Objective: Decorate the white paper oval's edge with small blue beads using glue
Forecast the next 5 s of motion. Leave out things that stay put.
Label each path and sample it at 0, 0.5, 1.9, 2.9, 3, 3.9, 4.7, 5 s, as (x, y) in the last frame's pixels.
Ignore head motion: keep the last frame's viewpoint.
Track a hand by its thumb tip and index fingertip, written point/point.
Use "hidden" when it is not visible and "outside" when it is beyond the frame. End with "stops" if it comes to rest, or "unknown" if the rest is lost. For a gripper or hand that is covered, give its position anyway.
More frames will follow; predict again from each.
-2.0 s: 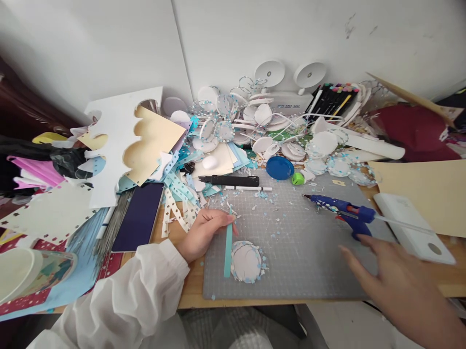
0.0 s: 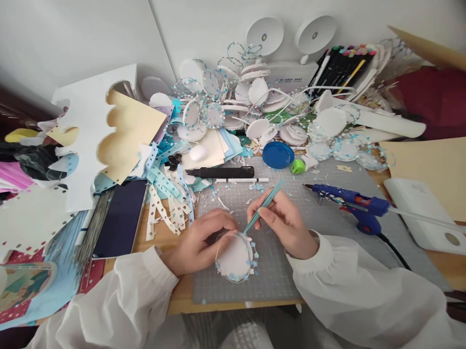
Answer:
teal tweezers: (264, 206) (264, 206) (258, 205) (291, 175) (284, 179) (288, 178) (262, 201) (260, 200)
white paper oval with beaded edge: (235, 258) (235, 254) (234, 252) (230, 246) (230, 244) (238, 253) stops
left hand: (233, 235)/(240, 237) (234, 234)/(238, 237) (232, 233)/(236, 237) (230, 222)/(230, 230) (230, 221)/(230, 229) (227, 223)/(234, 227) (228, 218)/(232, 221) (227, 218)/(232, 224)
right hand: (261, 207)/(259, 209) (260, 210)/(258, 209) (253, 207)/(253, 209) (275, 178)/(278, 175) (270, 181)/(272, 178) (271, 179)/(274, 179) (250, 207)/(253, 205) (251, 207)/(254, 203)

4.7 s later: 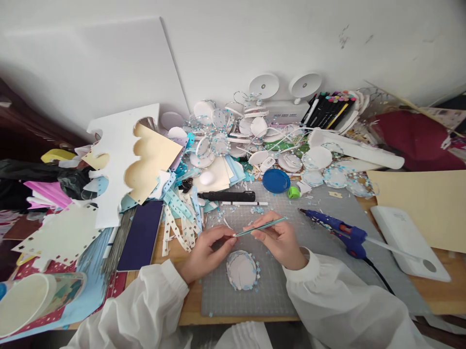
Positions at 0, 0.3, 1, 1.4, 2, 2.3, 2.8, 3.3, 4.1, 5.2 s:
teal tweezers: (262, 227) (261, 226) (259, 225) (261, 225) (258, 222) (257, 222) (258, 222) (259, 222) (251, 267) (207, 263)
left hand: (234, 239)/(237, 242) (234, 240)/(238, 244) (233, 239)/(238, 240) (233, 238)/(236, 244) (234, 238)/(236, 244) (235, 239)/(237, 243) (234, 239)/(237, 243) (235, 239)/(237, 243) (228, 235)/(230, 248) (225, 232)/(218, 251)
right hand: (252, 231)/(255, 230) (253, 231)/(256, 228) (254, 229)/(256, 226) (255, 229)/(257, 226) (253, 224)/(256, 220) (252, 224)/(255, 221) (252, 225)/(256, 222) (252, 225)/(256, 224) (244, 250)/(238, 253) (340, 260)/(337, 255)

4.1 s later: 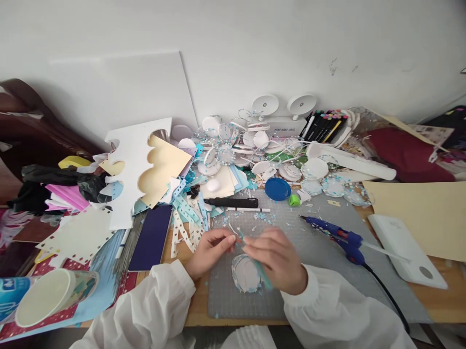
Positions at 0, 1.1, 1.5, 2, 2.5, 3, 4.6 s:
blue hot glue gun: (341, 235) (341, 235) (339, 234) (297, 230) (280, 236) (280, 236) (331, 229)
teal tweezers: (257, 264) (216, 262) (216, 264) (221, 268) (223, 270) stops
left hand: (235, 236)/(236, 249) (233, 233)/(226, 252) (234, 237)/(227, 255) (240, 242)/(229, 260) (241, 246)/(228, 262) (240, 247)/(228, 262) (236, 243)/(233, 259)
right hand: (251, 249)/(245, 251) (341, 264)/(338, 260) (334, 244)/(338, 243) (287, 236)/(291, 238) (275, 242)/(276, 237) (277, 241)/(277, 236) (334, 268)/(346, 263)

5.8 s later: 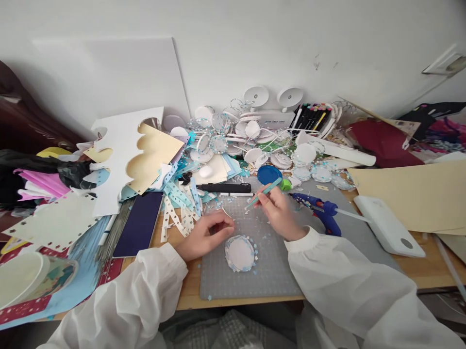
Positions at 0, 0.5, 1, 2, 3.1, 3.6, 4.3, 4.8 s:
teal tweezers: (264, 192) (253, 206) (251, 205) (252, 206) (251, 205) (251, 207) (290, 183) (287, 191)
left hand: (234, 227)/(234, 233) (238, 236)/(234, 244) (238, 234)/(233, 241) (238, 232)/(234, 239) (238, 230)/(234, 239) (239, 231)/(235, 240) (240, 237)/(244, 238) (239, 243)/(248, 242)
right hand: (259, 192)/(259, 195) (250, 206)/(250, 212) (247, 209)/(247, 216) (247, 210)/(248, 215) (247, 208)/(248, 214) (246, 210)/(247, 214) (275, 185)/(281, 183) (274, 191)/(278, 189)

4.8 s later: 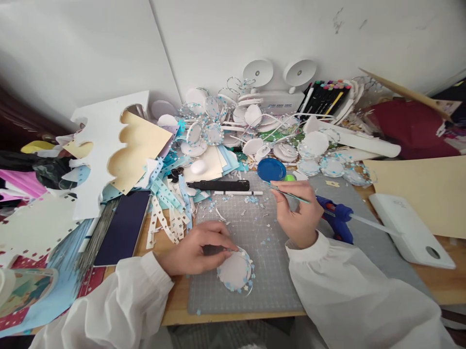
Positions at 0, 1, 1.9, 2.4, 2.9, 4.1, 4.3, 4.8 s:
teal tweezers: (289, 194) (268, 194) (266, 206) (256, 217) (260, 210) (255, 211) stops
left hand: (231, 255)/(242, 253) (230, 252)/(236, 253) (226, 226)/(229, 221) (226, 225)/(228, 226) (225, 223)/(226, 228) (225, 227)/(227, 220) (225, 227)/(227, 229) (224, 227)/(228, 231)
right hand: (274, 193)/(279, 192) (259, 193)/(262, 195) (255, 207)/(264, 205) (246, 219)/(255, 217) (250, 212)/(259, 210) (247, 212)/(255, 209) stops

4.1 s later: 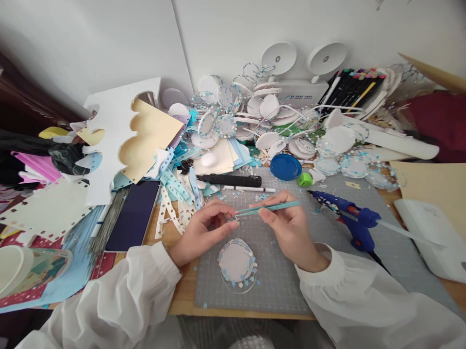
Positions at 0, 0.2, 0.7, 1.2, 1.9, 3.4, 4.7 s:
blue hot glue gun: (354, 212) (354, 212) (354, 212) (354, 212) (354, 212) (354, 212) (290, 207)
teal tweezers: (269, 208) (268, 208) (270, 207) (267, 209) (277, 206) (201, 241) (205, 256)
left hand: (236, 223)/(238, 215) (236, 223)/(237, 224) (235, 222)/(238, 227) (236, 223)/(238, 228) (237, 221)/(237, 229) (221, 211)/(211, 232) (233, 229)/(218, 251)
right hand: (261, 209)/(269, 207) (260, 209)/(268, 207) (263, 207)/(269, 205) (258, 210)/(266, 209) (269, 206)/(276, 205) (363, 257)/(371, 244) (283, 218)/(297, 231)

